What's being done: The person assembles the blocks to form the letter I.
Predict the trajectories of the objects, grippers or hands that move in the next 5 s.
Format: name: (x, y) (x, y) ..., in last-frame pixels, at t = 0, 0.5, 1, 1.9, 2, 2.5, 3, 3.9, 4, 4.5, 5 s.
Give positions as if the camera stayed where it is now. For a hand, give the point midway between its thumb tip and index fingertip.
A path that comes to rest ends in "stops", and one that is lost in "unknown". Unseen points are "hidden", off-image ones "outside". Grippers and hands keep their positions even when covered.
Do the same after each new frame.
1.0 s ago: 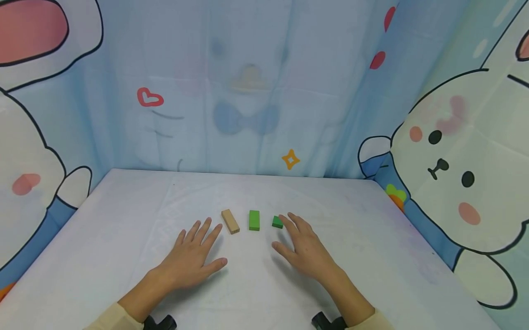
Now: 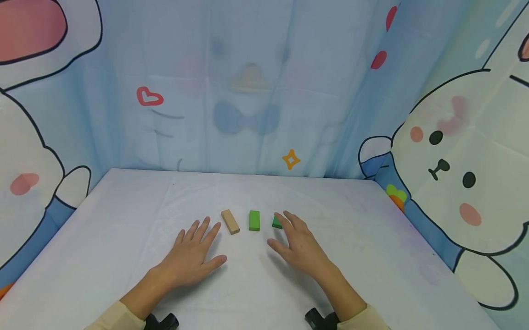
right hand: (287, 225) (283, 224) (283, 223) (281, 221) (281, 221) (280, 221) stops

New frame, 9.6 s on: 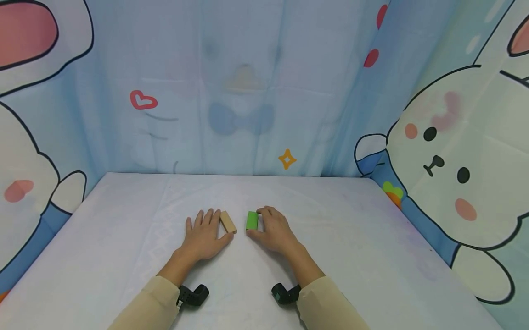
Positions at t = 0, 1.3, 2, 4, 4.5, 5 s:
light green rectangular block: (252, 221) (254, 221) (253, 223) (252, 233) (250, 234) (249, 237)
right hand: (268, 219) (270, 220) (269, 222) (267, 231) (266, 233) (264, 235)

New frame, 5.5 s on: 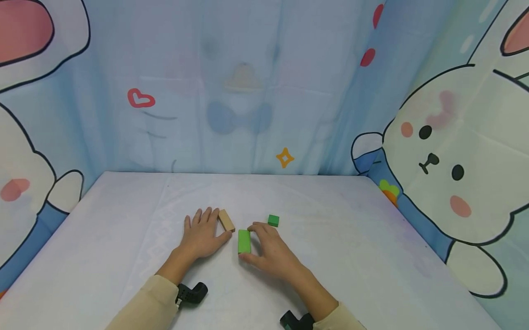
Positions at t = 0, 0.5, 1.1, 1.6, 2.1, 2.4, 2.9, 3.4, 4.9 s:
light green rectangular block: (245, 241) (244, 243) (242, 248) (242, 250) (241, 252) (241, 253) stops
right hand: (259, 239) (258, 241) (257, 245) (256, 247) (256, 249) (255, 250) (256, 253) (257, 255) (256, 251)

